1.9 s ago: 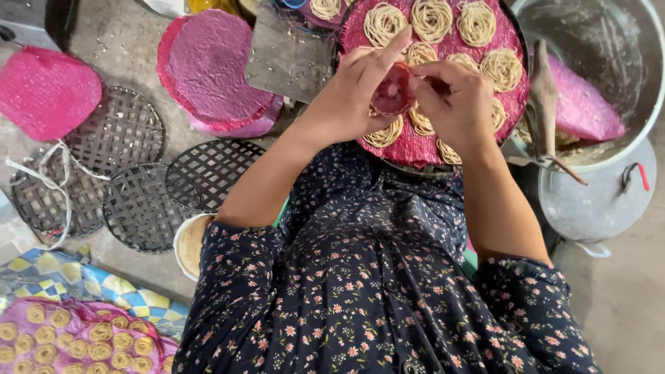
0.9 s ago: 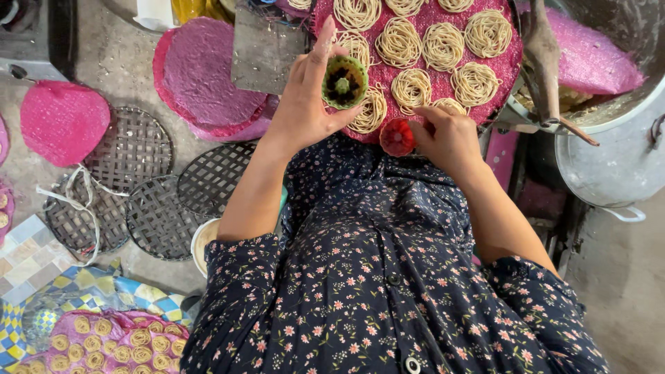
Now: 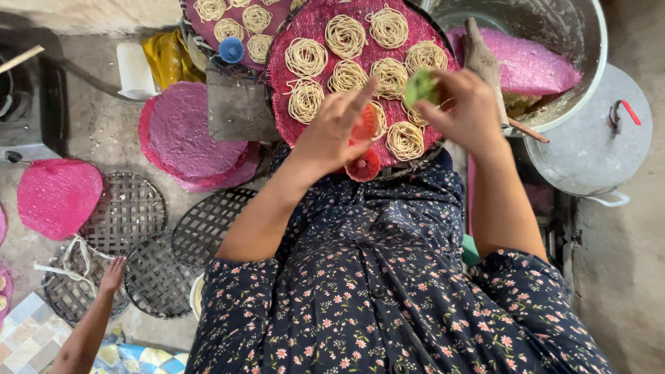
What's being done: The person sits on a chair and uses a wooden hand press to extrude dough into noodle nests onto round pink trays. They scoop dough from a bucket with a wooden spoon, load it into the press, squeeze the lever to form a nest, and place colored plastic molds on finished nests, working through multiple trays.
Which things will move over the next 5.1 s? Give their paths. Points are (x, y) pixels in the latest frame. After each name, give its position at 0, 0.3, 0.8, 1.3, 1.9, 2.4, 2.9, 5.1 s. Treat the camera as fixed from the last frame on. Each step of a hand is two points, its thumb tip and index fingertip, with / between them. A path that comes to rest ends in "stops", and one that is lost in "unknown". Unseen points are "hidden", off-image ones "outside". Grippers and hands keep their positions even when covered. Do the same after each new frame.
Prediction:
red plastic mold: (363, 164) (363, 164) (363, 164) (363, 164) (363, 164) (363, 164) (363, 164) (391, 42)
green plastic mold: (422, 89) (461, 76) (469, 69) (469, 69) (469, 69) (469, 69) (469, 69) hidden
coral plastic mold: (363, 123) (276, 61) (290, 66) (291, 60) (291, 60) (291, 60) (291, 60) hidden
dark pink plastic mold: hidden hidden hidden (284, 66) (287, 83) (328, 35) outside hidden
pink-lined tray of noodle nests: (359, 83) (359, 83) (359, 83) (359, 83) (359, 83) (359, 83) (359, 83) (318, 19)
left hand: (375, 142)/(376, 77) (291, 69)/(220, 26) (310, 74)/(265, 15) (261, 63)/(261, 69) (280, 74)/(280, 75) unknown
right hand: (419, 103)/(433, 73) (452, 84)/(472, 76) (486, 89)/(516, 59) (557, 124)/(582, 113) (531, 128)/(552, 116) (458, 185)/(460, 196) (434, 179)/(437, 198) (453, 168)/(457, 186)

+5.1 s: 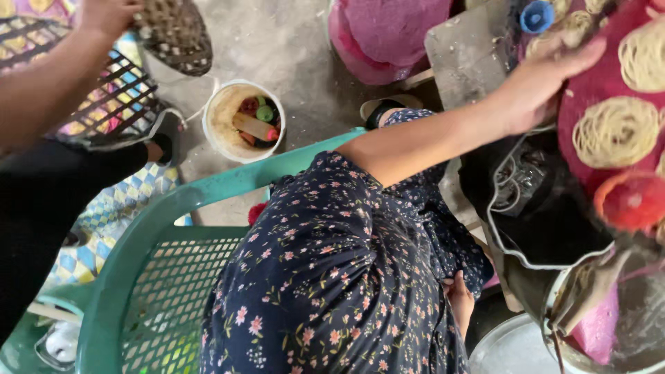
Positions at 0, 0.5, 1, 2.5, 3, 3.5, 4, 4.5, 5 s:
red plastic mold: (633, 201) (625, 138) (619, 89) (575, 89) stops
pink-lined tray of noodle nests: (623, 114) (627, 70) (631, 31) (593, 50) stops
right hand: (464, 272)/(449, 281) (466, 276)/(452, 287) (466, 272)/(454, 284) (470, 291)/(455, 287) (501, 299)/(489, 288) (477, 283)/(482, 287) (454, 266)/(466, 265) stops

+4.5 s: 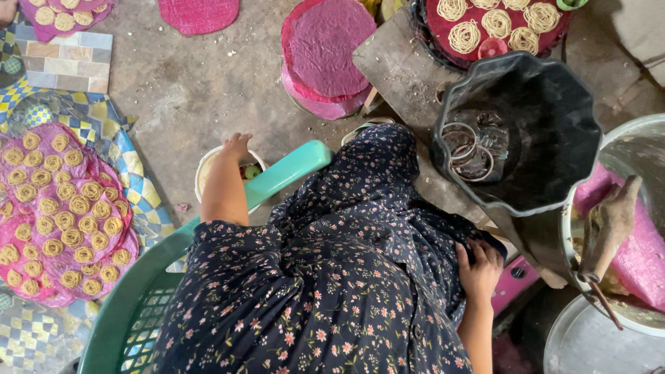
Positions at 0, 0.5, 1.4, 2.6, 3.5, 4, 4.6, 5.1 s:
left hand: (258, 162)/(253, 131) (264, 159)/(261, 142) (203, 125)/(199, 109) (337, 155)/(340, 141) (322, 168)/(323, 133) (288, 186)/(279, 155) (283, 173)/(271, 140) (285, 141)/(276, 131)
right hand: (459, 246)/(471, 241) (460, 246)/(471, 242) (463, 246)/(473, 244) (500, 204)/(492, 201) (491, 228)/(499, 223) (471, 206)/(475, 205) (433, 202)/(438, 202) (351, 47)/(356, 32)

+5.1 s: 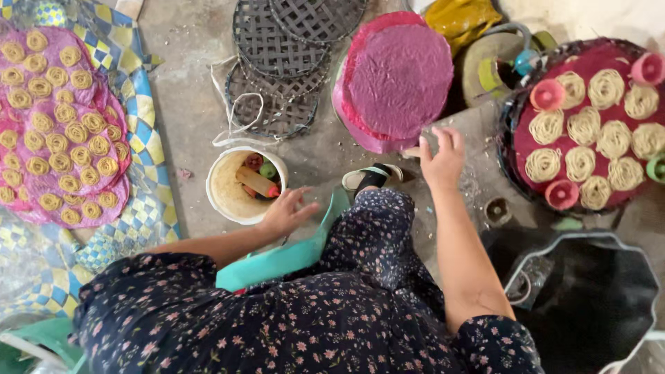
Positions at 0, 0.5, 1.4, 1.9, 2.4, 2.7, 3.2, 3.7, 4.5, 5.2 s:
gray woven bamboo tray: (317, 10) (317, 10) (317, 10) (317, 10) (309, 54) (302, 36) (314, 47) (282, 20) (295, 148) (280, 165)
black woven bamboo tray: (276, 39) (276, 39) (276, 39) (276, 39) (276, 39) (287, 50) (298, 61) (261, 36) (290, 150) (290, 179)
left hand: (316, 208)/(311, 186) (330, 80)/(323, 67) unknown
right hand: (420, 140)/(433, 128) (419, 119)/(427, 104) (431, 131)/(438, 120) (435, 130)/(442, 121) (434, 129)/(440, 120) (431, 128)/(436, 117) (432, 131)/(438, 122) (421, 122)/(429, 113) (406, 235)/(421, 216) (414, 325)/(425, 315)

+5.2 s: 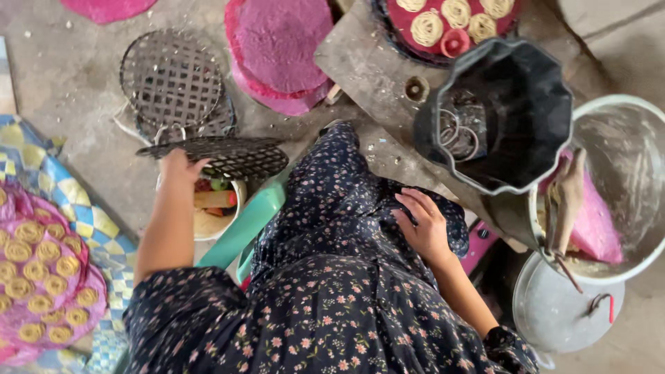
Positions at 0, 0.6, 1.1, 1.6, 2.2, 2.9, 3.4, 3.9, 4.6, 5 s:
gray woven bamboo tray: (211, 149) (456, 72) (498, 118) stops
black woven bamboo tray: (234, 163) (223, 157) (215, 152) stops
round purple mesh liner: (283, 42) (283, 42) (283, 42) (283, 42) (295, 46) (288, 22) hidden hidden (476, 108) (478, 107)
wooden press barrel: (554, 206) (554, 206) (554, 206) (554, 206) (554, 206) (554, 206) (554, 206) (554, 206) (554, 206) (543, 186)
wooden press plunger: (569, 197) (569, 197) (569, 197) (569, 197) (569, 197) (569, 197) (569, 197) (569, 197) (569, 197) (553, 187)
left hand: (183, 136)/(186, 128) (325, 52)/(335, 37) (403, 74)/(395, 78) (310, 17)/(311, 20) (291, 67)/(283, 66) outside unknown
right hand: (398, 212)/(402, 197) (462, 238)/(464, 226) (451, 240)/(446, 231) (446, 238)/(439, 230) (474, 232)/(464, 230) (463, 237)/(454, 235) (451, 252)/(442, 244) (496, 258)/(486, 231) (519, 185)/(530, 183) (529, 207)/(524, 217)

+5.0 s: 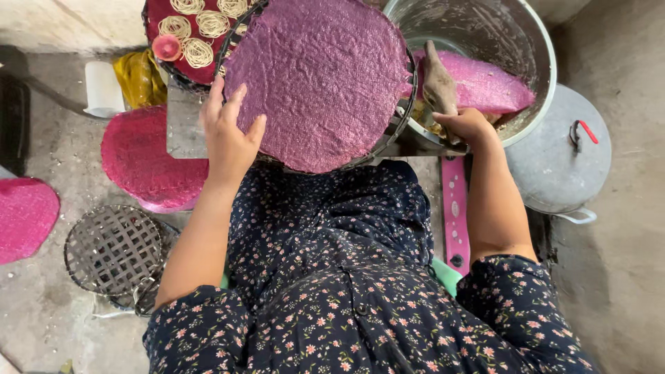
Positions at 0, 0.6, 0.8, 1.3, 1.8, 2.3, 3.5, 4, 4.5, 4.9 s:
wooden press barrel: (433, 89) (417, 66) (412, 43) (358, 77) (292, 85) (328, 73) (331, 99) (329, 103) (335, 106) (339, 98)
wooden press plunger: (441, 83) (444, 48) (447, 36) (483, 81) (479, 66) (417, 112) (396, 136) (395, 140) (396, 143) (399, 138)
wooden spoon: (487, 141) (487, 141) (487, 141) (487, 141) hidden hidden (478, 143) (483, 137) (487, 136) (472, 147)
left hand: (263, 120)/(244, 89) (402, 79)/(392, 51) (401, 41)/(391, 35) (340, 95)/(335, 88) (353, 91)/(353, 47) (372, 94)/(376, 63) (364, 123)/(368, 99) (362, 129)/(367, 103) (366, 130)/(372, 108) (369, 123)/(374, 101)
right hand: (437, 114)/(445, 124) (467, 129)/(443, 103) (460, 57)/(438, 41) (498, 31)/outside (546, 85)/(566, 67) (447, 146)/(458, 144) (443, 133)/(447, 126) (466, 136)/(463, 140) (474, 139)/(484, 142) (439, 139)/(447, 143)

